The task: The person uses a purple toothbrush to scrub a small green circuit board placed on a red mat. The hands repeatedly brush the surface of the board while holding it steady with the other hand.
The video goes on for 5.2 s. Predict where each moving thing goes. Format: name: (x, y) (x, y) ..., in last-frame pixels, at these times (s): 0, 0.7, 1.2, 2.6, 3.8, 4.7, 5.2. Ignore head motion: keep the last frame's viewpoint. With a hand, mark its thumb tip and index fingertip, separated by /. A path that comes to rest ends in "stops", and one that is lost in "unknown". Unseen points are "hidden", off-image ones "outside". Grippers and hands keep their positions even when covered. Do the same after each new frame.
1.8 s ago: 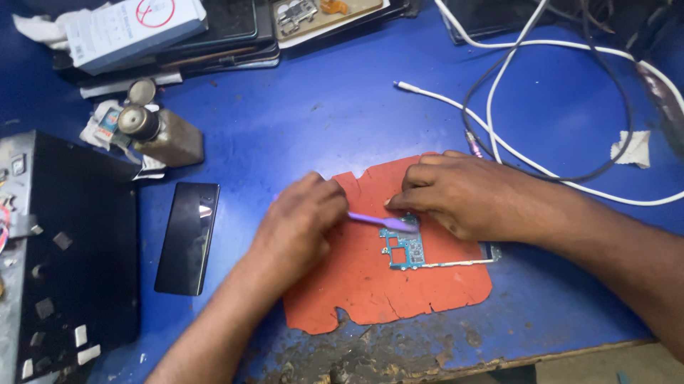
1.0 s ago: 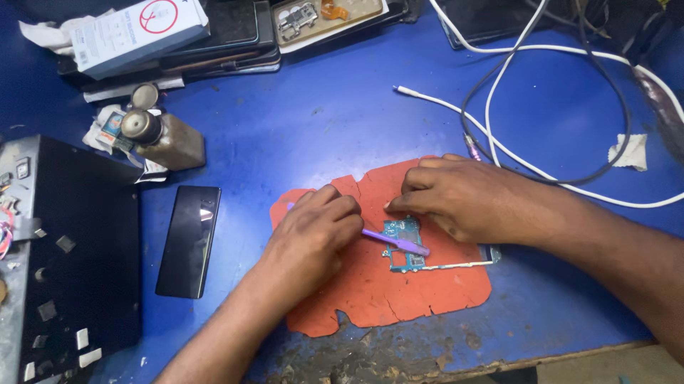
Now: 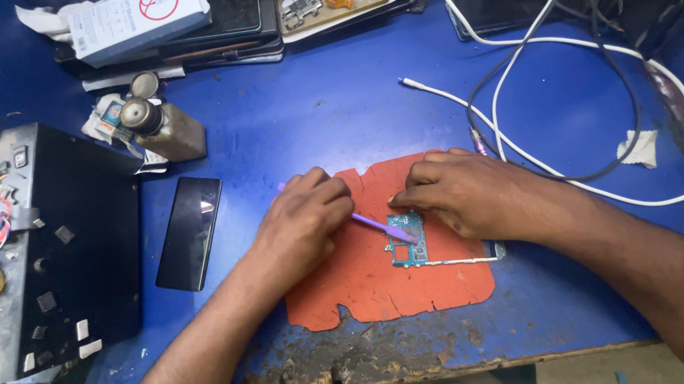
purple toothbrush: (361, 219) (384, 244) (369, 230) (358, 207) (361, 211) (371, 219) (359, 210)
left hand: (329, 233)/(344, 222) (346, 245)/(362, 234) (337, 243)/(356, 231) (332, 224)/(343, 212) (329, 226)/(338, 216) (328, 231)/(347, 223) (325, 230)/(339, 219)

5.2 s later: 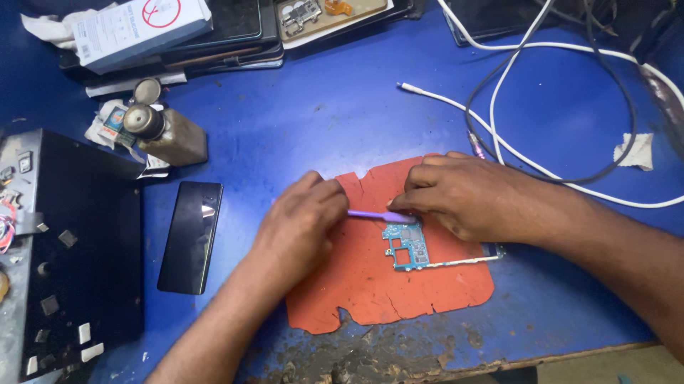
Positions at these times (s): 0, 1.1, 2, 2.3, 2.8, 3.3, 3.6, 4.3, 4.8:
purple toothbrush: (358, 213) (357, 218) (359, 222) (362, 225) (378, 242) (384, 242) (381, 238) (380, 239) (370, 229)
left hand: (325, 234)/(338, 223) (326, 235)/(338, 224) (332, 235)/(340, 226) (336, 234)/(344, 231) (347, 241)/(359, 239) (354, 243)/(362, 238) (355, 242)/(365, 235) (346, 241)/(354, 236) (331, 236)/(347, 230)

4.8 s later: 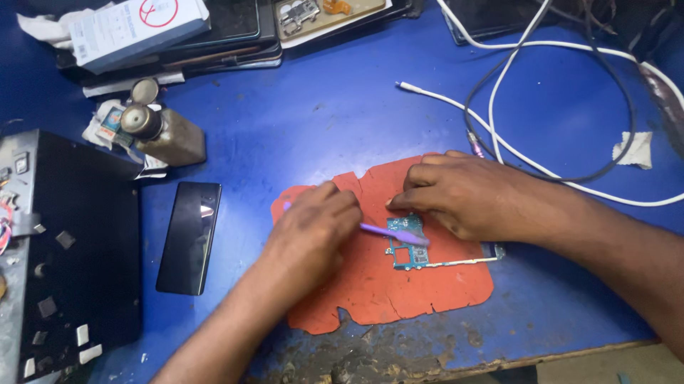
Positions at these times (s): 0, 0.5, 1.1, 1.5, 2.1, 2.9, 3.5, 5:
purple toothbrush: (370, 228) (358, 216) (356, 212) (373, 222) (363, 219) (367, 222) (370, 231) (386, 249)
left hand: (331, 235)/(347, 229) (326, 233)/(340, 223) (326, 229)/(337, 218) (334, 229)/(346, 225) (327, 233)/(343, 221) (325, 230)/(340, 223) (328, 233)/(344, 228) (352, 247)/(361, 241)

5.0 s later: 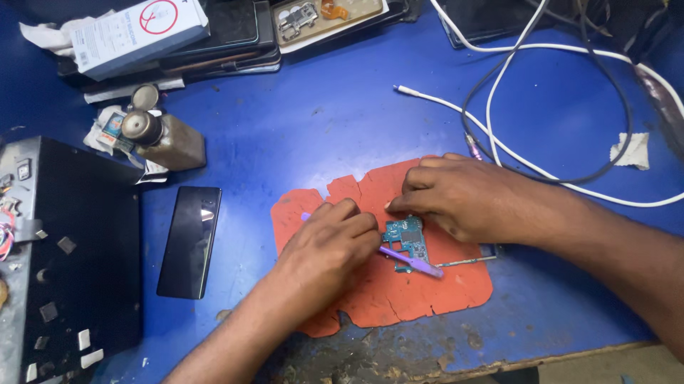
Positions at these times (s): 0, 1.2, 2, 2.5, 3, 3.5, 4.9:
purple toothbrush: (386, 251) (420, 218) (429, 155) (418, 164) (405, 210) (404, 198) (392, 206)
small green circuit board: (410, 244) (416, 256) (407, 243) (390, 240) (376, 237) (375, 235) (376, 231)
left hand: (351, 249)/(361, 242) (371, 228)/(353, 213) (403, 274)/(390, 215) (388, 273)/(367, 219) (374, 272)/(346, 216) (377, 271)/(352, 210) (372, 262)/(357, 206)
right hand: (428, 214)/(389, 210) (405, 254)/(383, 226) (442, 161)/(429, 146) (444, 163)/(430, 146) (432, 209)/(423, 194) (440, 198)/(431, 198) (439, 203)/(416, 194)

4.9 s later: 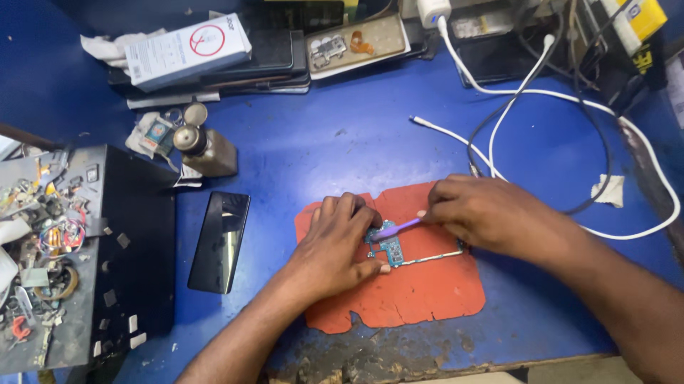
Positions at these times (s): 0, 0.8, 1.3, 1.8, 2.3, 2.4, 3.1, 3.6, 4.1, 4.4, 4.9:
purple toothbrush: (405, 226) (409, 221) (409, 219) (398, 232) (413, 218) (402, 226) (403, 230) (411, 225) (412, 236) stops
right hand: (447, 226)/(427, 217) (448, 222)/(425, 217) (451, 221)/(428, 214) (449, 239)/(421, 226) (447, 224)/(427, 216) (450, 231)/(420, 219) (459, 242)/(422, 226) (451, 230)/(431, 225) (462, 246)/(432, 234) (462, 248)/(431, 233) (464, 249)/(437, 238)

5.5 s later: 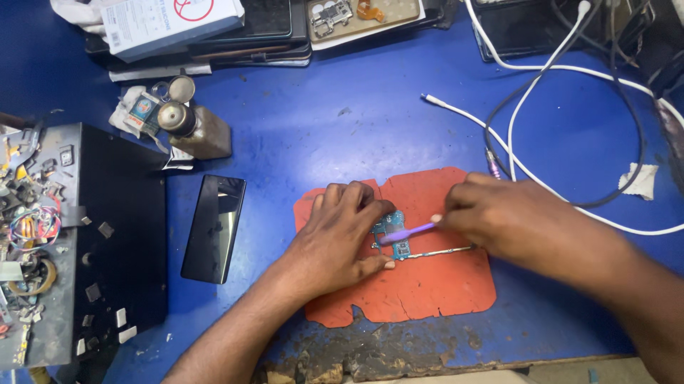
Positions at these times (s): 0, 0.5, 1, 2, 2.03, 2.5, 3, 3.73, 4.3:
purple toothbrush: (418, 229) (416, 220) (413, 218) (413, 215) (408, 218) (417, 213) stops
right hand: (465, 237)/(445, 224) (470, 245)/(431, 219) (464, 233)/(438, 220) (461, 228)/(430, 211) (462, 231)/(429, 214) (467, 236)/(435, 217) (467, 241)/(429, 214) (478, 238)/(439, 217) (477, 235)/(437, 218)

